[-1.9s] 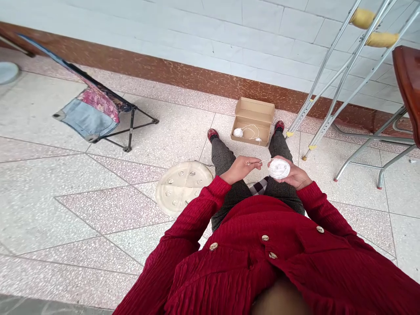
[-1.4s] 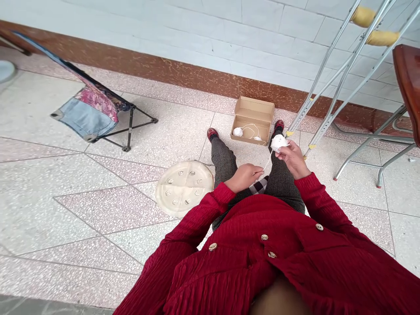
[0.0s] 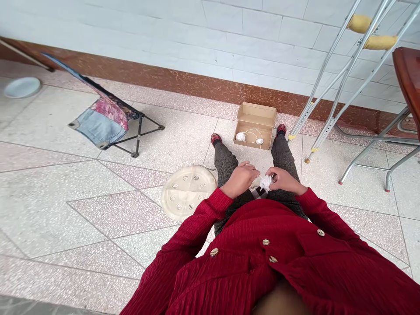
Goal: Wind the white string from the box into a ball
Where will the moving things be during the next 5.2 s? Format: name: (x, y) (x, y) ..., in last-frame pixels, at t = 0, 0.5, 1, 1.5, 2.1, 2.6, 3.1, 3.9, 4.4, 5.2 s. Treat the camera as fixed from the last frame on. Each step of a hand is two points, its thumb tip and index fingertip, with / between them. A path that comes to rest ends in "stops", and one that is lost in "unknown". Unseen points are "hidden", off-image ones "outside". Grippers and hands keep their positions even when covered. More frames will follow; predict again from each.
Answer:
large white string ball: (266, 182) (281, 170) (267, 176) (277, 155) (275, 176) (277, 158) (277, 176) (316, 143) (294, 141) (299, 136)
left hand: (258, 175)/(258, 179) (261, 174)/(259, 182) (260, 178)/(259, 183) (267, 183)/(262, 192) (265, 173)/(261, 182) (267, 187)/(260, 196) (263, 173)/(260, 180) (236, 156)/(238, 165) (260, 152)/(261, 147) (257, 173)/(254, 183)
right hand: (271, 187)/(268, 178) (284, 178)/(277, 165) (269, 182)/(266, 171) (275, 162)/(279, 152) (276, 183)/(270, 172) (276, 164)/(279, 154) (278, 182)/(269, 162) (316, 145)/(319, 140) (294, 147)/(295, 138) (299, 140)/(302, 134)

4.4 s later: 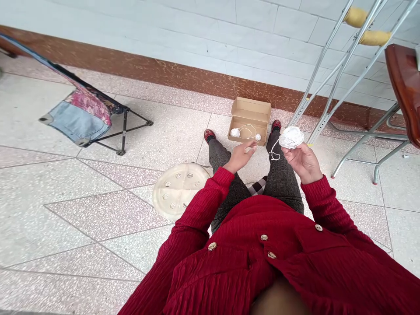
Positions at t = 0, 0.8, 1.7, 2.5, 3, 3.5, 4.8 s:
large white string ball: (291, 137) (297, 132) (289, 136) (275, 158) (266, 174) (270, 159) (259, 175)
left hand: (256, 148)/(258, 144) (254, 169)/(251, 180) (270, 162)/(267, 168) (255, 168)/(248, 178) (262, 158)/(256, 166) (264, 170)/(258, 178) (259, 167)/(259, 171)
right hand: (292, 144)/(293, 134) (297, 136)/(299, 130) (288, 142)/(291, 134) unknown

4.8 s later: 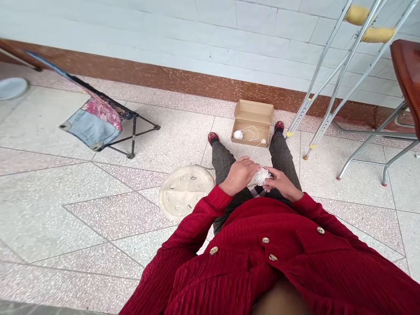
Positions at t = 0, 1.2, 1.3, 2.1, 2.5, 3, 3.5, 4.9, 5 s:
large white string ball: (261, 177) (270, 155) (270, 155) (266, 172) (269, 156) (276, 154) (264, 175) (263, 185) (265, 186)
left hand: (260, 169)/(260, 173) (262, 175)/(260, 186) (264, 177)/(261, 187) (260, 165)/(257, 173) (266, 176)/(259, 187) (260, 181)/(255, 191) (263, 167)/(256, 177) (264, 172)/(258, 178) (262, 172)/(256, 177)
right hand: (263, 182)/(260, 170) (269, 163)/(269, 146) (270, 160)/(270, 145) (269, 178)/(267, 164) (267, 161)/(270, 151) (275, 156)/(280, 149) (264, 180)/(262, 168) (269, 187)/(260, 179) (271, 189)/(260, 181)

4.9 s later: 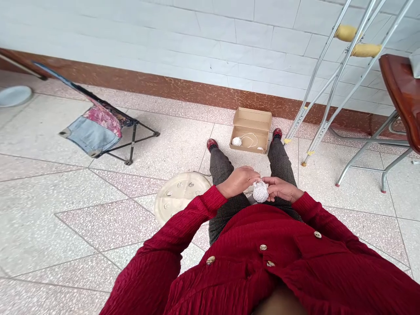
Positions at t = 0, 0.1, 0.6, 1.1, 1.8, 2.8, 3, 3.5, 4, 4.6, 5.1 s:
large white string ball: (261, 192) (263, 193) (263, 184) (268, 173) (276, 197) (265, 188) (275, 167) (256, 187) (275, 157) (265, 182) (268, 168)
left hand: (261, 178)/(256, 185) (259, 179)/(254, 184) (258, 180)/(261, 183) (264, 195)/(260, 204) (266, 181)/(264, 184) (261, 176)/(260, 183) (265, 183)/(262, 192) (255, 177)/(253, 183) (265, 182)/(260, 191) (259, 174)/(255, 183) (262, 187)/(259, 194)
right hand: (267, 194)/(258, 186) (269, 196)/(258, 188) (268, 185)/(263, 181) (271, 176)/(269, 167) (282, 200)/(271, 185) (269, 190)/(263, 182) (276, 167)/(277, 164) (261, 192)/(257, 183) (274, 164)/(279, 154) (268, 189)/(265, 173) (266, 174)/(269, 164)

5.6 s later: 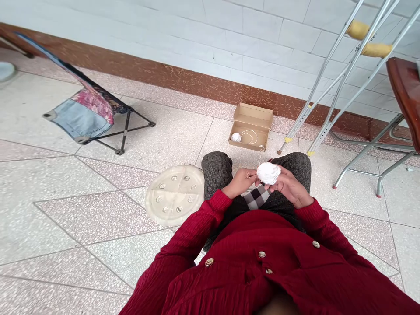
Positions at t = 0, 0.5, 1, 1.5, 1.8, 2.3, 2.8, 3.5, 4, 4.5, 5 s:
large white string ball: (268, 173) (278, 154) (260, 185) (265, 173) (263, 192) (273, 162) (268, 179) (261, 188) (279, 155) (273, 169) (265, 188)
left hand: (261, 175)/(258, 185) (262, 185)/(255, 194) (257, 174)/(252, 182) (259, 183)/(255, 191) (257, 177)/(251, 185) (261, 186)/(255, 193) (258, 173)/(253, 182) (257, 173)/(253, 181) (261, 182)/(260, 188) (254, 179)/(258, 181) (256, 170)/(256, 177)
right hand: (272, 177)/(268, 169) (276, 158)/(281, 153) (264, 193)/(262, 180) (266, 178)/(268, 169) (267, 196)/(263, 183) (271, 168)/(272, 158) (272, 184)/(266, 172) (264, 195)/(260, 183) (277, 160)/(283, 152) unknown

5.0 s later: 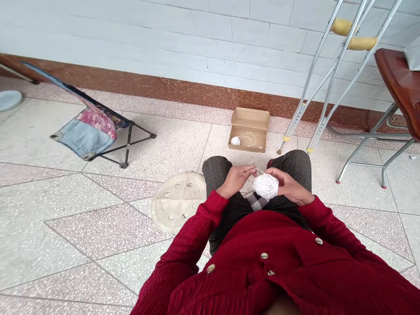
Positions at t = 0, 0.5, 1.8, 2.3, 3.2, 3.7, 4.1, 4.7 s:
large white string ball: (265, 186) (273, 158) (259, 183) (269, 173) (264, 176) (257, 182) (265, 172) (257, 187)
left hand: (256, 170)/(256, 177) (261, 188)/(261, 193) (254, 173)/(253, 179) (258, 178)/(255, 188) (256, 180)/(255, 190) (254, 172)/(252, 178) (254, 178)/(251, 187) (253, 176)/(251, 180)
right hand: (270, 195)/(264, 177) (272, 161)/(276, 153) (262, 189)/(258, 178) (273, 180)/(269, 165) (267, 184)/(261, 163) (260, 188)/(257, 174) (267, 177)/(266, 163) (262, 194)/(255, 181)

